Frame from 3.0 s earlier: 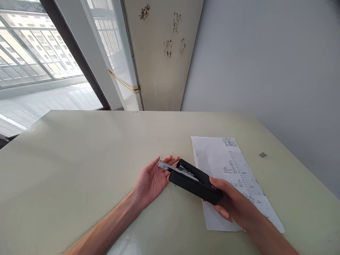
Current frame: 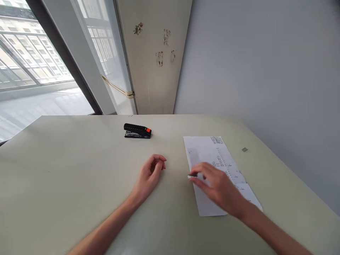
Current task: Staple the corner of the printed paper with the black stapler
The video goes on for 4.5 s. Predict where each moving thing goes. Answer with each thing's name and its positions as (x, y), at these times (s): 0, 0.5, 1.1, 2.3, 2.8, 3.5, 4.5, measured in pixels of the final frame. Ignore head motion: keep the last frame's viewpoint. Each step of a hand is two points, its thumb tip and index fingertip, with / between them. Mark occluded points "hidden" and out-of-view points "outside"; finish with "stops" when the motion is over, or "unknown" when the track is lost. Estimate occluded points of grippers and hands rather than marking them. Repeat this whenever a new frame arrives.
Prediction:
printed paper: (215, 174) (215, 174) (215, 174) (149, 186) (136, 184) (137, 186) (137, 186)
strip of staples: (192, 176) (252, 159) stops
strip of staples: (244, 149) (244, 149) (224, 150) (136, 175) stops
left hand: (161, 161)/(165, 163) (167, 162)/(170, 165) (167, 161)/(170, 165) (132, 178)/(135, 169) (117, 151)/(112, 148) (117, 153)/(113, 152) (116, 153)/(114, 152)
right hand: (192, 179)/(188, 179) (247, 158)/(250, 157) (224, 152)/(219, 145) (199, 169)/(193, 161) (198, 153)/(192, 155) (197, 156)/(192, 159) (197, 156)/(192, 158)

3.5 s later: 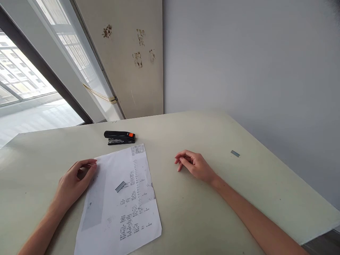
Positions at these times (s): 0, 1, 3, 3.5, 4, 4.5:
black stapler: (120, 137) (120, 137) (120, 137) (120, 137) (120, 137) (139, 136)
left hand: (98, 167)/(96, 165) (97, 166)/(96, 165) (101, 154)/(99, 153) (107, 150)/(108, 148) (112, 143)/(107, 132) (140, 140)/(135, 135)
right hand: (180, 158)/(177, 161) (180, 158)/(176, 161) (182, 155)/(177, 157) (179, 159)/(176, 161) (178, 160)/(175, 163) (185, 153)/(182, 156)

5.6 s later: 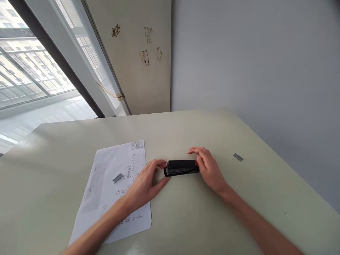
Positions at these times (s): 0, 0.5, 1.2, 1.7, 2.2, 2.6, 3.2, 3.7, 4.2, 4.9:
black stapler: (182, 168) (180, 170) (183, 170) (183, 169) (184, 169) (183, 169) (184, 169) (184, 169) (186, 174) (185, 177)
strip of staples: (118, 178) (118, 178) (119, 179) (143, 168) (152, 167) (153, 169) (157, 172) (159, 172) (163, 185) hidden
left hand: (167, 178)/(167, 167) (166, 173)/(165, 174) (120, 180)/(117, 180) (143, 172)/(146, 168) (153, 170)/(156, 167) (152, 172)/(156, 167) (158, 174)/(162, 171) (159, 174)/(162, 170) (159, 188)/(160, 186) (176, 187)/(170, 180)
right hand: (198, 155)/(188, 155) (182, 173)/(180, 166) (183, 174)/(181, 167) (183, 174)/(182, 166) (183, 173)/(181, 166) (183, 173)/(182, 166) (183, 173)/(181, 166) (183, 173)/(182, 166) (185, 179)/(183, 168) (183, 183)/(182, 171)

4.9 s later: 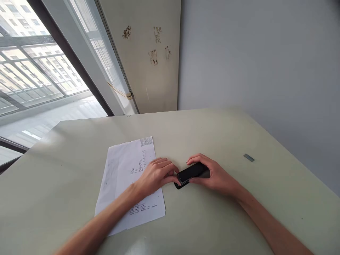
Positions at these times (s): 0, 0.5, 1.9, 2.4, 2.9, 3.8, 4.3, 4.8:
black stapler: (192, 174) (192, 168) (193, 162) (193, 162) (194, 160) (186, 160) stops
printed paper: (131, 182) (130, 185) (144, 205) (154, 204) (159, 204) stops
left hand: (183, 183)/(177, 176) (134, 138)/(131, 141) (156, 156)/(153, 161) (165, 154)/(161, 160) (159, 170)/(161, 159) (168, 177)/(172, 165) (169, 180)/(173, 166) (169, 180)/(173, 168)
right hand: (190, 179)/(189, 168) (190, 171)/(192, 164) (190, 166)/(194, 160) (190, 165)/(193, 159) (196, 156)/(194, 153) (180, 142)/(186, 154) (180, 143)/(184, 154) (181, 144)/(180, 151)

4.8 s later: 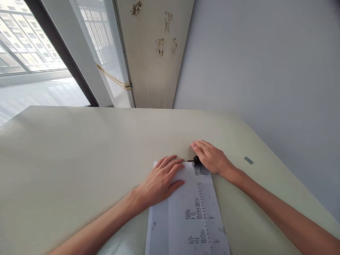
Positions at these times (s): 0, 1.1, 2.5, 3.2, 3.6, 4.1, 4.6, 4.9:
black stapler: (203, 162) (208, 159) (232, 169) (207, 162) (162, 158) (155, 160) (159, 163) (165, 160)
printed paper: (184, 212) (184, 212) (217, 250) (256, 225) (235, 205) (215, 173) (216, 166) (214, 166)
left hand: (184, 182)/(187, 169) (182, 181)/(185, 168) (208, 190)/(217, 185) (201, 160)/(201, 155) (154, 159)/(152, 150) (149, 163)/(146, 155) (155, 168)/(153, 161) (161, 163)/(160, 156)
right hand: (194, 145)/(190, 151) (188, 149)/(186, 142) (251, 213)/(231, 204) (271, 184)/(261, 179) (242, 183)/(240, 167) (213, 171)/(208, 155) (214, 163)/(204, 151) (200, 149)/(190, 150)

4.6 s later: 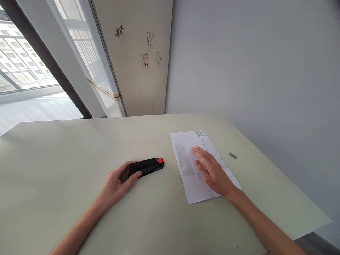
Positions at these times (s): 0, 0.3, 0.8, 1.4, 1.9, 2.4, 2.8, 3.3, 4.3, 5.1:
black stapler: (146, 167) (152, 164) (154, 167) (153, 167) (153, 169) (153, 168) (151, 175) (150, 177) (158, 164) (153, 172)
left hand: (141, 172)/(141, 166) (148, 167)/(148, 161) (149, 171)/(151, 164) (142, 174)/(143, 168) (115, 151)/(128, 153) (122, 157)/(139, 156) (126, 161)/(138, 157) (128, 159)/(138, 158) (118, 154)/(118, 154) (127, 160)/(129, 159)
right hand: (197, 162)/(189, 152) (181, 150)/(175, 152) (169, 155)/(165, 161) (167, 155)/(165, 161) (159, 172)/(158, 166) (159, 165)/(161, 175) (158, 169)/(161, 182) (156, 171)/(158, 185) (163, 168)/(164, 165) (158, 175)/(158, 171)

